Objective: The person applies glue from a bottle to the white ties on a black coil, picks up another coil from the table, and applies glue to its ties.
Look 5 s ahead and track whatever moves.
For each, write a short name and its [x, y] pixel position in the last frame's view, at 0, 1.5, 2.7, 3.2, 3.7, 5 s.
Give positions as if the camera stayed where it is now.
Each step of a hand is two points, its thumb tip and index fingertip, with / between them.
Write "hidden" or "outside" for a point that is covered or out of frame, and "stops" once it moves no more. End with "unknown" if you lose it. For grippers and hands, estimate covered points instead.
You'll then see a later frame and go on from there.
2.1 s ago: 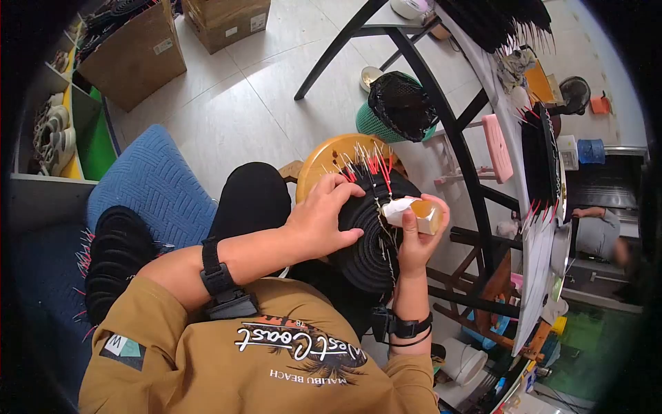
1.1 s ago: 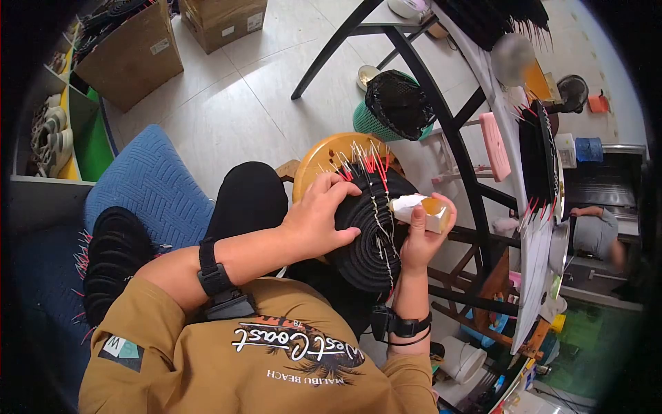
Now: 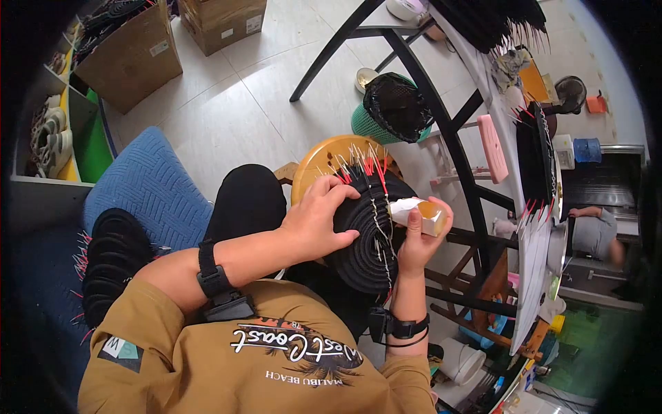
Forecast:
right hand: [413, 209]/[433, 199] [422, 207]/[438, 197] [417, 213]/[437, 204] [409, 216]/[431, 205] [419, 214]/[438, 204] [413, 224]/[437, 213]

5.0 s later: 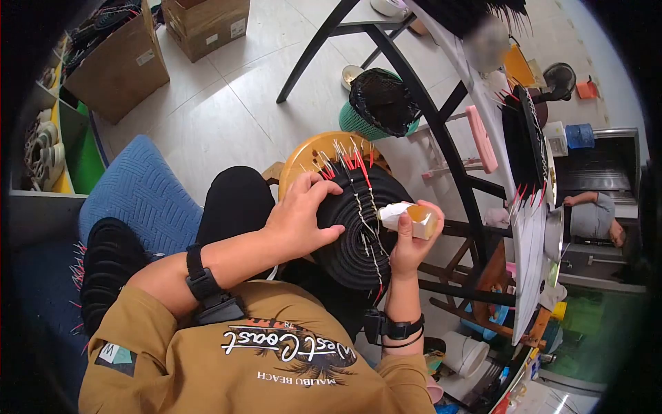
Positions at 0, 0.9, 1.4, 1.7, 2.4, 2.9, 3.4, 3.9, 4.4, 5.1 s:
glue bottle with white wrap: [408, 218] [396, 221] [394, 220] [394, 221] [396, 217] [391, 216] [391, 217] [393, 214] [446, 228] [439, 241]
right hand: [399, 215]/[424, 203] [385, 220]/[412, 204] [383, 218]/[410, 204] [382, 220]/[409, 205] [386, 215]/[411, 201] [381, 214]/[406, 200] [379, 214]/[404, 200] [382, 212]/[408, 198] [466, 224]/[456, 204] [459, 244]/[449, 226]

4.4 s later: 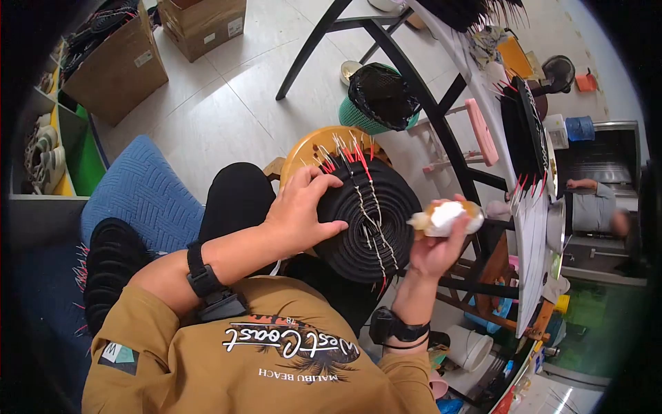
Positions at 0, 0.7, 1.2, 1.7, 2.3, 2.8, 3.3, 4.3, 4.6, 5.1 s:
glue bottle with white wrap: [447, 218] [441, 232] [529, 281] [443, 265] [405, 245] [403, 246] [400, 247] [404, 255] stops
left hand: [338, 225]/[335, 186] [329, 230]/[317, 217] [332, 203]/[328, 182] [336, 198]/[334, 168] [340, 191]/[338, 164] stops
right hand: [467, 214]/[457, 194] [461, 235]/[451, 218] [536, 304]/[542, 275] [452, 271]/[460, 249] [396, 245]/[417, 230] unknown

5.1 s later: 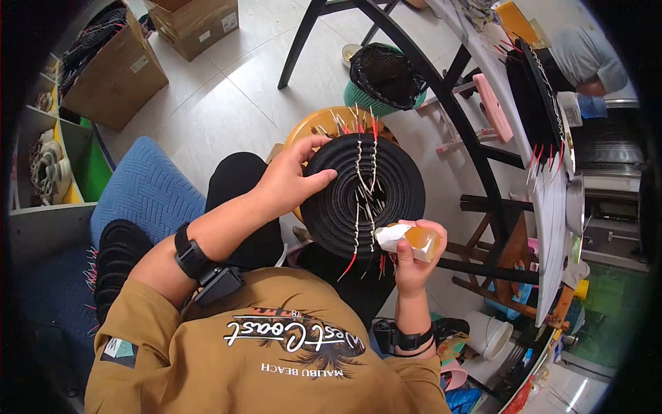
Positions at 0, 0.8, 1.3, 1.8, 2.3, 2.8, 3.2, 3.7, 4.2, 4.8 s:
glue bottle with white wrap: [409, 240] [411, 243] [407, 247] [409, 248] [409, 246] [410, 253] [405, 255] [406, 255] [406, 256] [398, 258]
right hand: [394, 243]/[422, 222] [399, 247]/[425, 225] [395, 251]/[421, 230] [397, 252]/[423, 231] [396, 249]/[422, 229] [400, 260]/[424, 236] [393, 260]/[418, 237] [392, 261]/[418, 238] [394, 262]/[420, 239] [387, 264]/[412, 240]

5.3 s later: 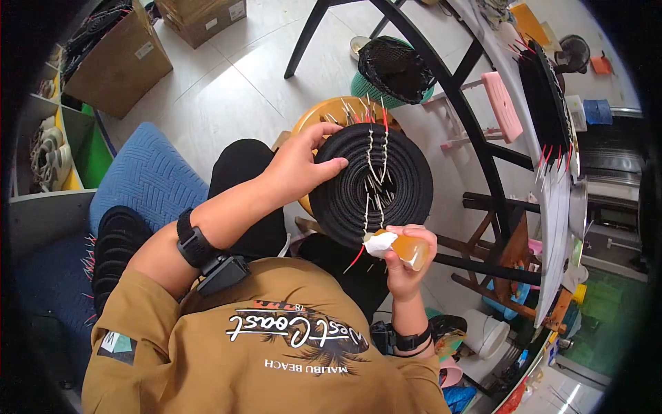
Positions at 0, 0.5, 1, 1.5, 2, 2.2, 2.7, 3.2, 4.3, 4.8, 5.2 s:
right hand: [380, 254]/[407, 231] [391, 256]/[415, 233] [379, 267]/[410, 242] [392, 262]/[418, 237] [378, 254]/[408, 230] [384, 254]/[412, 230] [374, 258]/[406, 234] [375, 261]/[407, 238] [383, 249]/[413, 227] [383, 252]/[414, 229] [390, 249]/[417, 223]

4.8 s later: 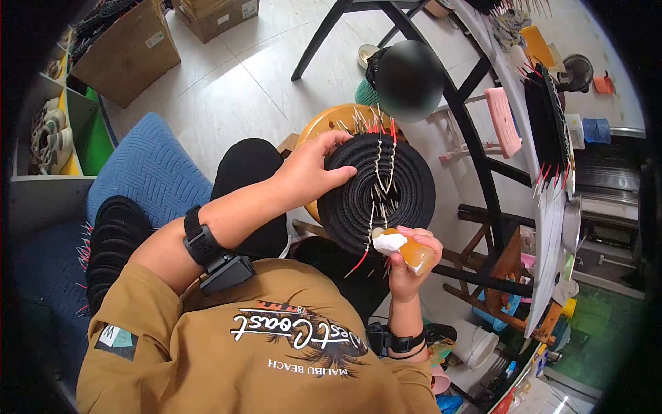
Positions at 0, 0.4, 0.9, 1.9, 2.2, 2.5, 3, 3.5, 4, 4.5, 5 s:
glue bottle with white wrap: [404, 248] [408, 246] [408, 242] [407, 236] [406, 235] [405, 235] [408, 237] [406, 235] [408, 234] [409, 238] [423, 235]
right hand: [389, 257]/[419, 237] [396, 254]/[422, 231] [403, 248]/[424, 227] [396, 239]/[421, 221] [397, 240]/[421, 222] [393, 240]/[417, 222] [397, 242]/[423, 223] [394, 241]/[420, 221] [403, 234]/[423, 219] [404, 237]/[425, 220] [428, 236]/[438, 217]

